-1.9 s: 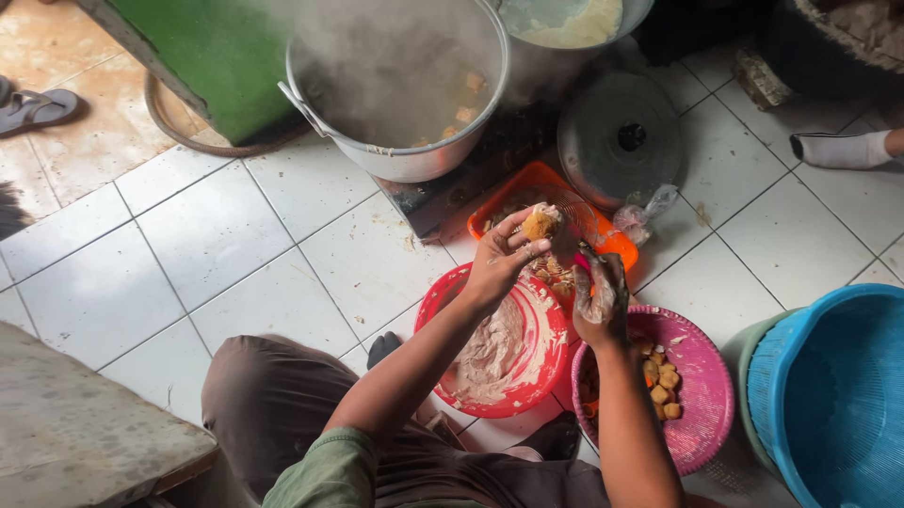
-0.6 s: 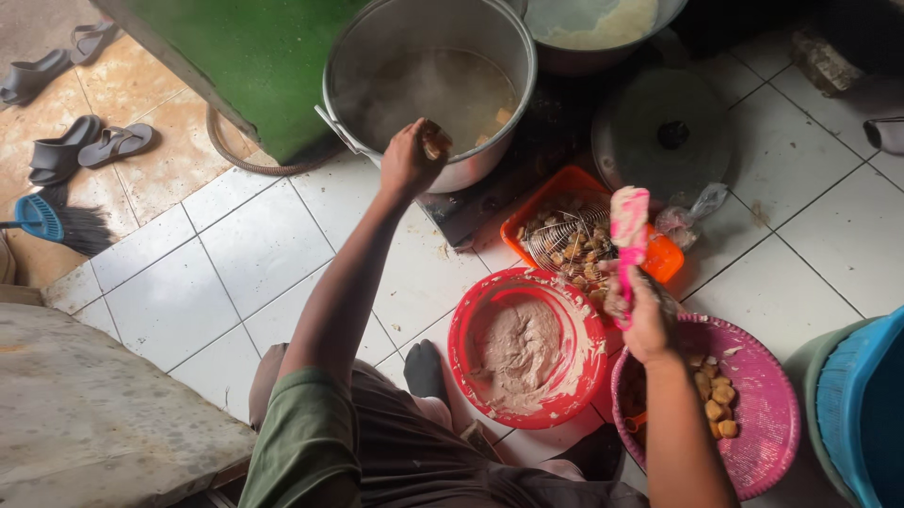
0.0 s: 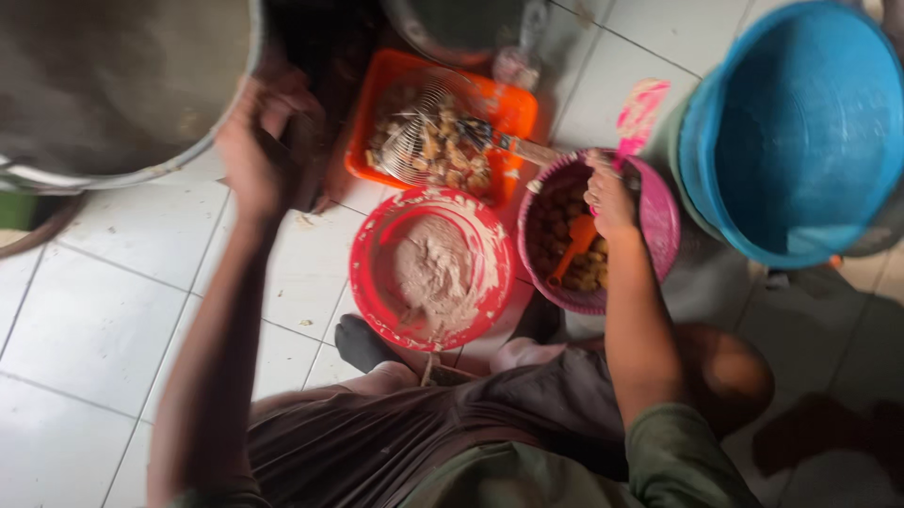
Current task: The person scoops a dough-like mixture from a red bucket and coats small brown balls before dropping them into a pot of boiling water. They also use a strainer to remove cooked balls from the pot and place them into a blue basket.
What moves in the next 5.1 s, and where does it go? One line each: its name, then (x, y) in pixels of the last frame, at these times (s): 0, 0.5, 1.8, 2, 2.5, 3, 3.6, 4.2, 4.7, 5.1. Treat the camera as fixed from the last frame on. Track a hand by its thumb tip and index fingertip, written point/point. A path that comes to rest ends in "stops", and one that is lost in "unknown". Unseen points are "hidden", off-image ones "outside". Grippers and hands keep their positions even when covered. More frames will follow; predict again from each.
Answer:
pink spatula: (630, 138) (578, 192) (405, 290) (385, 303) (394, 227) (441, 182) (445, 162) (416, 189) stops
small brown tofu ball: hidden hidden (331, 285) (329, 281) (321, 215) (413, 210) (420, 214) (372, 201) (356, 203) (367, 196)
left hand: (300, 120)/(297, 108) (492, 294)/(491, 287) (325, 279)/(331, 274) (319, 274)/(327, 271) (323, 216)/(322, 209) (412, 222)/(412, 205) (397, 222)/(406, 213) (358, 196)/(367, 192) (341, 196)/(351, 193) (379, 223)/(352, 185)
right hand: (593, 155)/(598, 166) (544, 205)/(556, 195) (408, 296)/(401, 283) (376, 304)/(376, 297) (404, 246)/(406, 252) (425, 223)/(420, 217) (443, 207)/(439, 204) (436, 206)/(425, 229) (437, 207)/(426, 196) (438, 207)/(426, 188)

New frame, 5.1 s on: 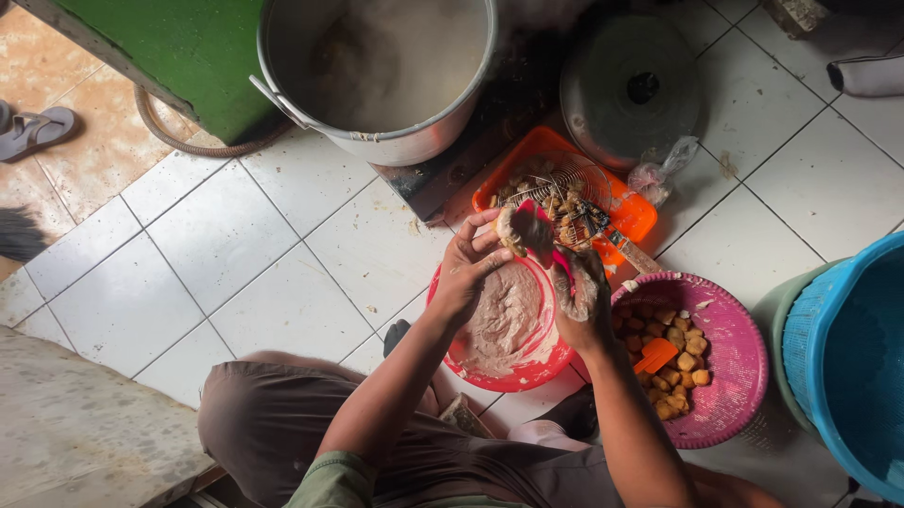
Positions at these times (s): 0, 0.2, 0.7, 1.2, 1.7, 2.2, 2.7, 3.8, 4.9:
pink spatula: (547, 246) (545, 250) (532, 250) (520, 242) (633, 234) (730, 335) (700, 343) (478, 349) (564, 262)
small brown tofu ball: (508, 230) (498, 229) (480, 198) (487, 194) hidden hidden hidden hidden hidden
small brown tofu ball: hidden hidden hidden hidden hidden hidden hidden (421, 324) (537, 290)
left hand: (508, 254)/(500, 217) (507, 243)/(502, 222) (480, 207)/(482, 175) (492, 211)/(487, 187) (395, 107)/(373, 84) (543, 314)/(552, 303) (535, 359)/(539, 351) (425, 313)/(423, 319) (523, 286)/(530, 276)
right hand: (558, 266)/(555, 246) (554, 273)/(558, 251) (556, 276)/(553, 252) (546, 274)/(523, 273) (632, 251)/(604, 248) (688, 317)/(698, 320) (659, 321)/(667, 321) (487, 370)/(485, 362) (543, 288)/(541, 282)

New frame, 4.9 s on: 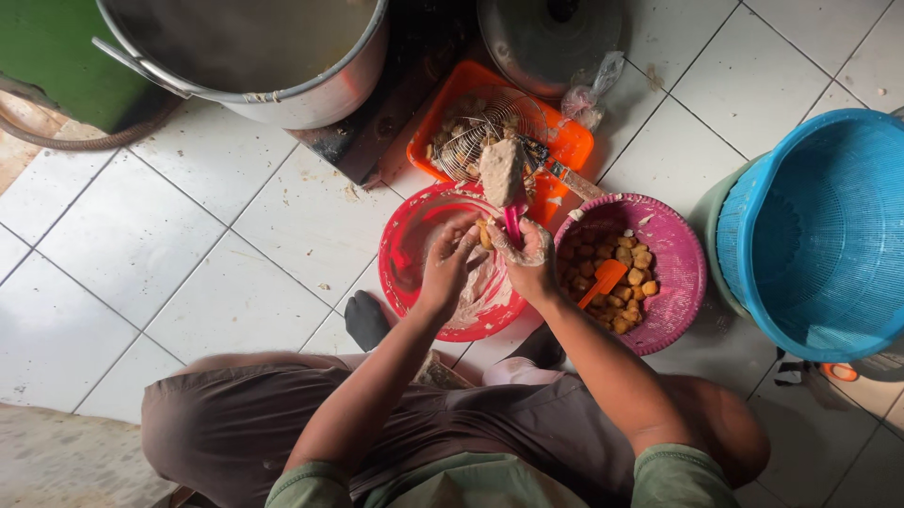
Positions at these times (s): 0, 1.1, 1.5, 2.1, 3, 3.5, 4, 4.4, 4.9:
pink spatula: (507, 200) (482, 191) (511, 195) (453, 213) (721, 224) (611, 252) (626, 250) (579, 186) (527, 187)
small brown tofu ball: (484, 234) (451, 188) (458, 185) (395, 158) hidden hidden hidden hidden hidden
small brown tofu ball: hidden hidden hidden hidden hidden hidden (588, 238) (514, 200) (486, 178)
left hand: (470, 233)/(475, 221) (460, 202)/(448, 168) (459, 205)/(452, 168) (415, 174)/(400, 151) (485, 234)/(482, 198) (498, 315)/(502, 298) (524, 263)/(527, 256) (509, 204)/(516, 201) (481, 178)/(483, 184)
right hand: (489, 232)/(487, 225) (509, 221)/(498, 210) (527, 212)/(528, 196) (489, 236)/(470, 240) (684, 218)/(695, 234) (582, 250)/(597, 254) (592, 236)/(601, 243) (530, 206)/(552, 213) (529, 207)/(511, 221)

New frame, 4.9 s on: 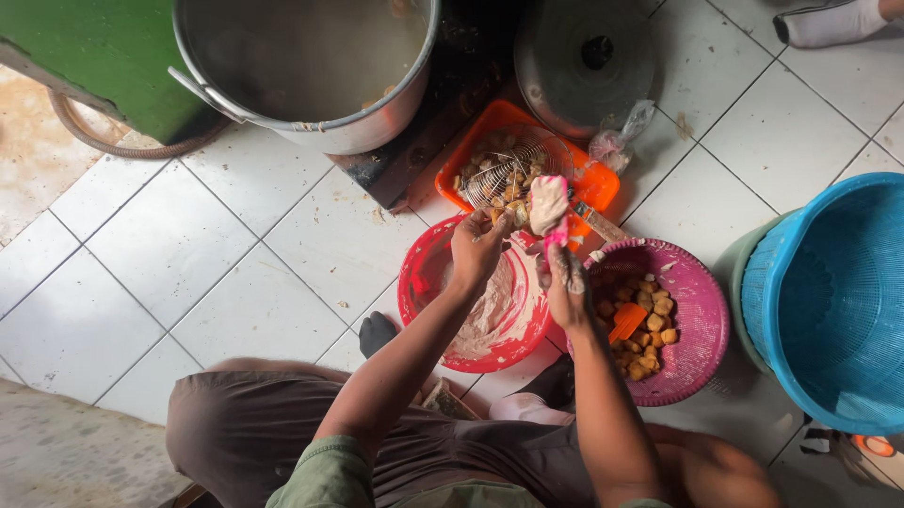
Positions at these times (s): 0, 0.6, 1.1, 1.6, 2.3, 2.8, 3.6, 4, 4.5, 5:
pink spatula: (552, 226) (550, 225) (556, 257) (535, 269) (525, 295) (542, 248) (655, 307) (632, 314) (535, 269) (467, 356)
small brown tofu ball: (511, 214) (512, 220) (482, 238) (477, 261) (456, 277) (367, 161) hidden hidden hidden hidden
small brown tofu ball: hidden hidden hidden hidden hidden hidden hidden hidden (498, 278) (404, 351)
left hand: (507, 214)/(509, 219) (498, 220)/(517, 222) (453, 245)/(468, 235) (488, 280)/(489, 253) (469, 282)/(458, 267) (385, 165)/(368, 151) (492, 282)/(499, 265) (505, 333)/(508, 321) (497, 281)/(504, 280) (408, 343)/(404, 352)
right hand: (552, 246)/(534, 258) (569, 251)/(562, 242) (572, 278)/(571, 264) (550, 282)/(550, 266) (547, 312)/(542, 292) (552, 278)/(545, 285) (612, 296)/(617, 297) (614, 306)/(620, 309) (502, 290)/(513, 279) (483, 367)/(489, 368)

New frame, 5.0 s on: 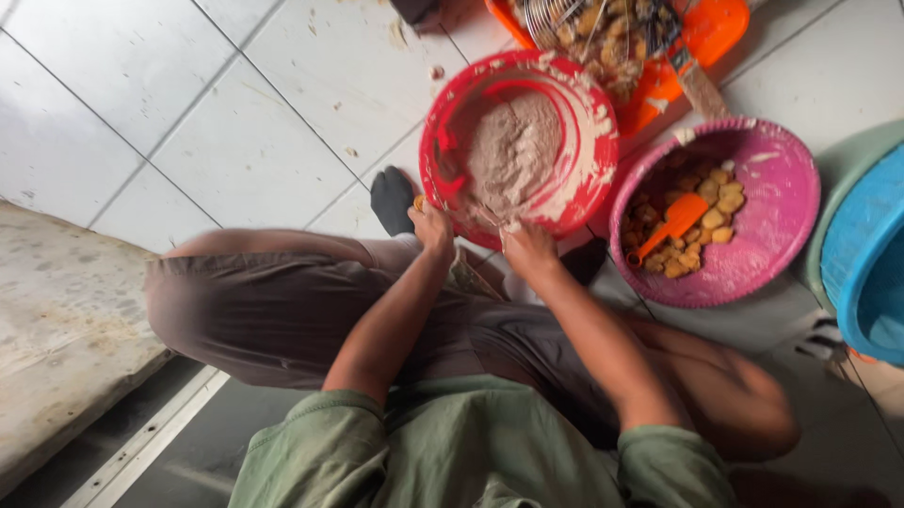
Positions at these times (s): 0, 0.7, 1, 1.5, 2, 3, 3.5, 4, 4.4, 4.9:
pink spatula: (489, 217) (535, 134) (614, 72) (633, 63) (611, 70) (632, 89) (606, 90) (652, 61) (889, 87) (694, 187)
small brown tofu ball: (420, 203) (455, 122) (566, 102) (574, 119) (561, 30) (542, 13) (530, 20) outside hidden hidden
left hand: (425, 196)/(419, 203) (463, 124)/(454, 106) (557, 111)/(572, 105) (559, 112)/(568, 118) (566, 21)/(567, 24) (556, 40)/(549, 2) (526, 50)/outside outside outside (571, 197)/(575, 182)
right hand: (505, 231)/(511, 233) (522, 179)/(523, 170) (566, 121)/(585, 100) (610, 114)/(608, 106) (625, 110)/(588, 115) (651, 116)/(664, 89) (617, 134)/(621, 104) (649, 104)/(612, 107) (832, 105)/(815, 109) (648, 170)/(663, 190)

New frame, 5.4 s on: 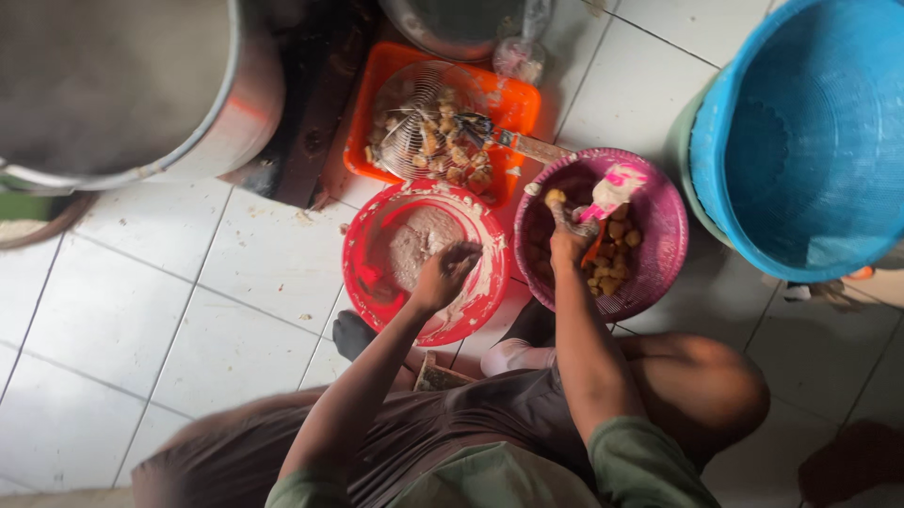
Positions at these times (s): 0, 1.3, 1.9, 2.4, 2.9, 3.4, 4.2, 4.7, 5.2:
pink spatula: (602, 203) (397, 286) (448, 181) (442, 195) (435, 195) (440, 194) (411, 239) (414, 212) (537, 149)
small brown tofu ball: (555, 199) (328, 285) (417, 220) (391, 206) (375, 195) (386, 209) (340, 206) (318, 180) hidden
left hand: (477, 257)/(478, 248) (324, 274)/(326, 275) (420, 226)/(415, 215) (375, 210)/(386, 210) (358, 205)/(370, 188) (393, 230)/(377, 191) (339, 213)/(327, 189) (332, 197)/(311, 174) (150, 103)/(94, 73)
right hand: (555, 196)/(575, 212) (406, 303)/(399, 303) (422, 232)/(435, 218) (439, 219)/(440, 231) (454, 207)/(439, 190) (456, 209)/(448, 187) (436, 252)/(428, 230) (433, 224)/(428, 242) (528, 170)/(514, 168)

